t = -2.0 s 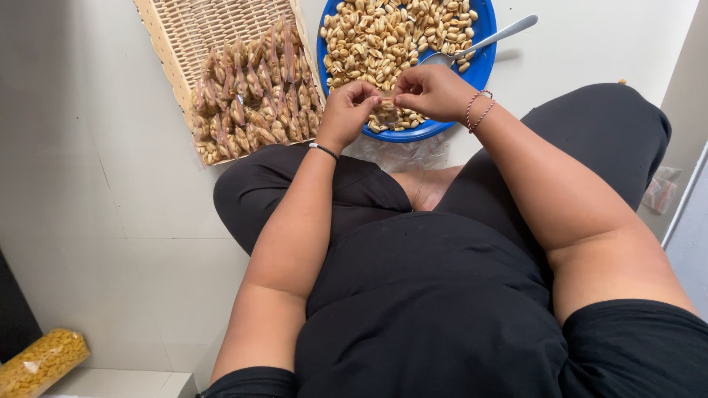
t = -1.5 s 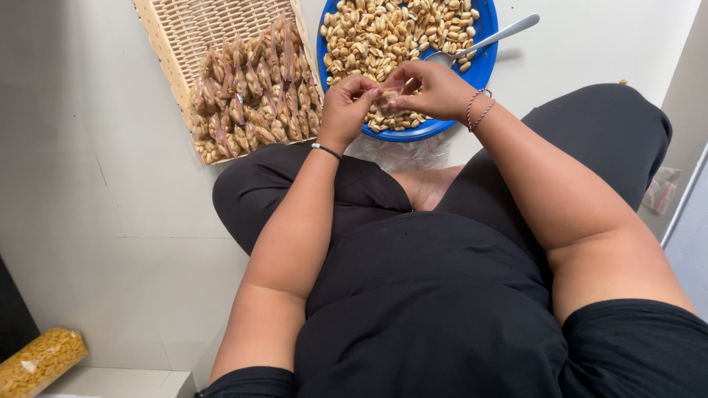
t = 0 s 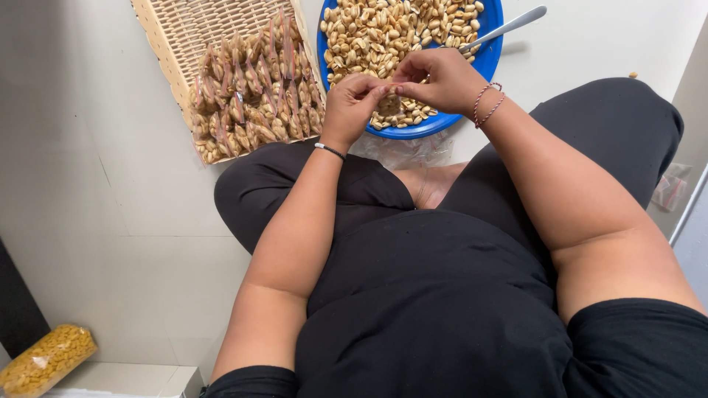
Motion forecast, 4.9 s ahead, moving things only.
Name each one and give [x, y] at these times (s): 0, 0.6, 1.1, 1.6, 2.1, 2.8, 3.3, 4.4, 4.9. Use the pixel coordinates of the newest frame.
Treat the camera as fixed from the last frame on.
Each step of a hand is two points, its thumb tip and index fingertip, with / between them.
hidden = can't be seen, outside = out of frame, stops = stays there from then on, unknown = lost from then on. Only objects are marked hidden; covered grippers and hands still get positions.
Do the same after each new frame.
small clear zip bag of peanuts: [389, 101] [393, 102] [393, 103] [391, 98] [386, 96] [237, 42] [182, 74] [195, 68] [195, 68]
left hand: [385, 91]/[387, 91] [389, 96]/[389, 86] [390, 97]/[390, 88] [381, 90]/[384, 86] [378, 86]/[381, 82] [219, 48]/[224, 45] [177, 86]/[181, 79] [245, 51]/[252, 48] [341, 139]/[339, 139]
right hand: [398, 91]/[401, 81] [404, 89]/[406, 85] [400, 89]/[403, 85] [400, 86]/[404, 82] [393, 90]/[402, 83] [407, 105]/[412, 106] [419, 111]/[425, 108] [489, 257]/[514, 269] [435, 123]/[427, 107]

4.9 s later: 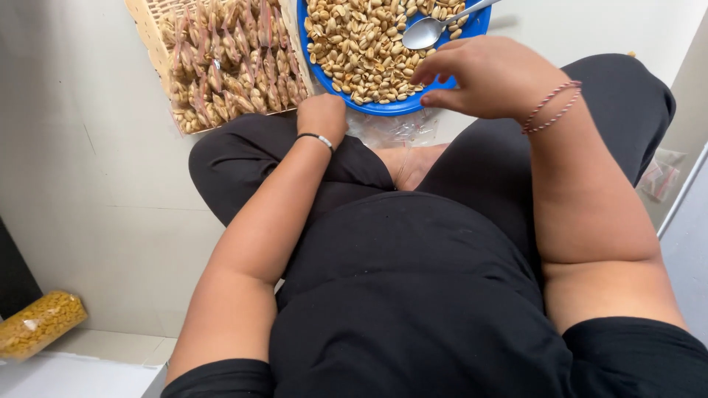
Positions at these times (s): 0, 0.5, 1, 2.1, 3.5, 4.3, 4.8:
small clear zip bag for peanuts: hidden hidden [359, 99] [378, 62] [380, 79] [377, 98] [373, 80]
left hand: [332, 117]/[330, 116] [323, 112]/[324, 112] [344, 104]/[341, 89] [376, 96]/[371, 100] [372, 80]/[361, 83] [399, 119]/[391, 87] [386, 97]/[379, 61]
right hand: [429, 100]/[422, 82] [429, 104]/[421, 89] [382, 103]/[377, 103] [403, 67]/[406, 66] [395, 75]/[398, 73] [392, 106]/[384, 92] [407, 67]/[395, 50]

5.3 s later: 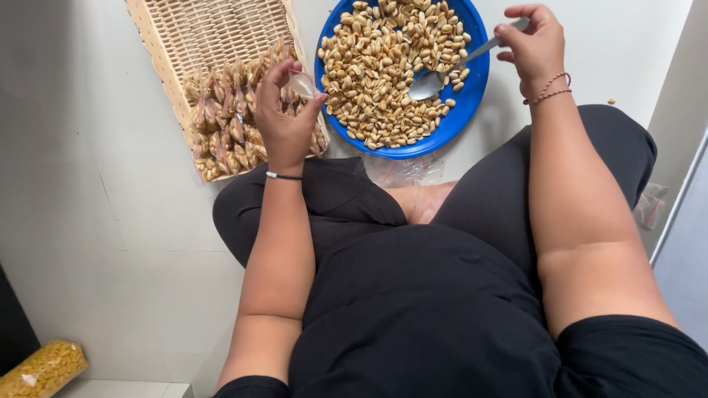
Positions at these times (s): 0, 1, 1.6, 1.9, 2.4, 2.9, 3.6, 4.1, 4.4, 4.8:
small clear zip bag for peanuts: [301, 88] [354, 98] [360, 99] [361, 100] [371, 99] [371, 96] [370, 102] [367, 96] stops
metal spoon: [467, 59] [446, 47] [455, 44] [440, 53] [413, 78] [426, 70] [404, 89] [467, 50] [458, 51] [468, 41]
left hand: [327, 97]/[294, 63] [376, 110]/[357, 76] [370, 104]/[359, 81] [371, 107]/[361, 80] [383, 110]/[370, 78] [385, 104]/[372, 70] [384, 105]/[375, 71] [381, 108]/[367, 67] [381, 106]/[373, 75] [381, 105]/[374, 72]
right hand: [500, 29]/[508, 14] [476, 26]/[459, 38] [500, 9]/[476, 30] [478, 25]/[460, 38] [435, 67]/[428, 69] [454, 58]/[444, 65] [419, 94]/[410, 95] [493, 21]/[485, 36] [487, 24]/[471, 39] [516, 1]/[493, 18]

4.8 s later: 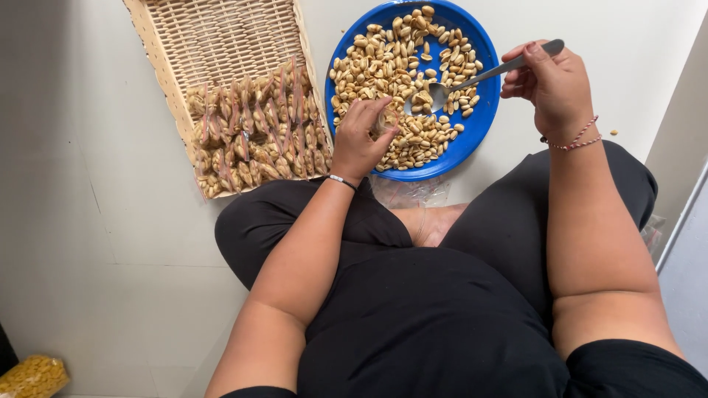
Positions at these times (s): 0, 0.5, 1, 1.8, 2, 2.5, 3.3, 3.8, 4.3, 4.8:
small clear zip bag for peanuts: [384, 121] [385, 120] [382, 124] [383, 122] [381, 119] [379, 130] [385, 132] [389, 143] stops
metal spoon: [483, 76] [442, 111] [433, 124] [465, 91] [492, 78] [466, 92] stops
left hand: [393, 129]/[390, 98] [397, 131]/[389, 97] [398, 130]/[390, 99] [392, 129]/[386, 100] [383, 130]/[381, 92] [373, 133]/[379, 86] [387, 144]/[390, 127] [389, 139]/[392, 124] [390, 136]/[395, 134] [387, 134]/[393, 134]
right hand: [530, 43]/[506, 56] [461, 108]/[452, 107] [452, 127]/[440, 129] [495, 79]/[488, 81] [533, 54]/[517, 61] [500, 79]/[506, 78] [410, 125]/[411, 125] [401, 133]/[409, 132] [404, 134]/[411, 133] [402, 143]/[408, 142]

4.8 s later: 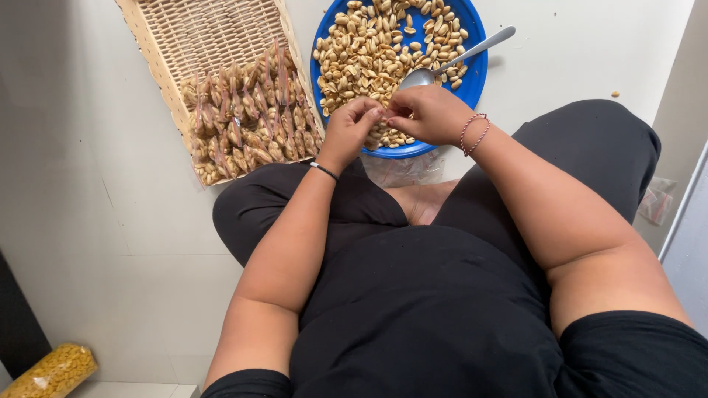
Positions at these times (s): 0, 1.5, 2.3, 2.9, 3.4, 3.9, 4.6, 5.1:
left hand: [378, 114]/[384, 114] [382, 124]/[370, 100] [374, 128]/[368, 100] [374, 121]/[366, 101] [370, 110]/[370, 109] [377, 111]/[375, 104] [382, 115]/[379, 105] [384, 112]/[384, 110]

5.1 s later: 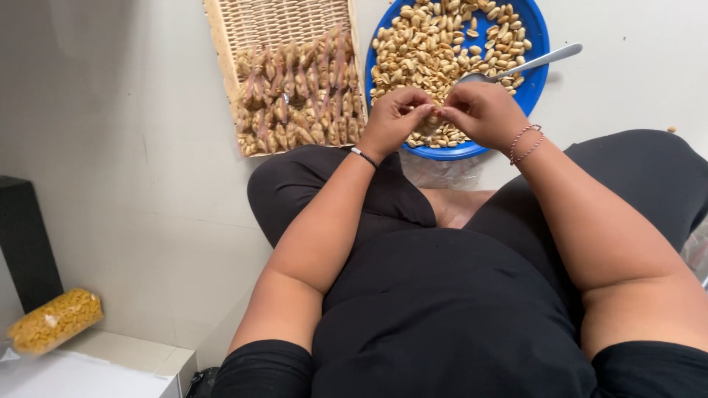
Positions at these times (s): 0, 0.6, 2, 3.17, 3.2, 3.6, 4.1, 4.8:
small clear zip bag for peanuts: [430, 123] [250, 41] hidden hidden hidden hidden hidden hidden
small empty clear zip bag: hidden hidden hidden [426, 128] [425, 127] [426, 124] [423, 123] [421, 142]
left hand: [432, 109]/[432, 106] [257, 36]/[247, 18] [300, 48]/[278, 26] [423, 122]/[422, 125] [421, 122]/[423, 126] [415, 123]/[417, 127] [410, 119]/[414, 123] [432, 165]/[439, 133]
right hand: [444, 113]/[449, 112] [525, 138]/[523, 123] [424, 148]/[428, 150] [431, 128]/[440, 129] [431, 130]/[440, 130] [440, 115]/[432, 110] [419, 126]/[425, 113] [431, 136]/[436, 137]

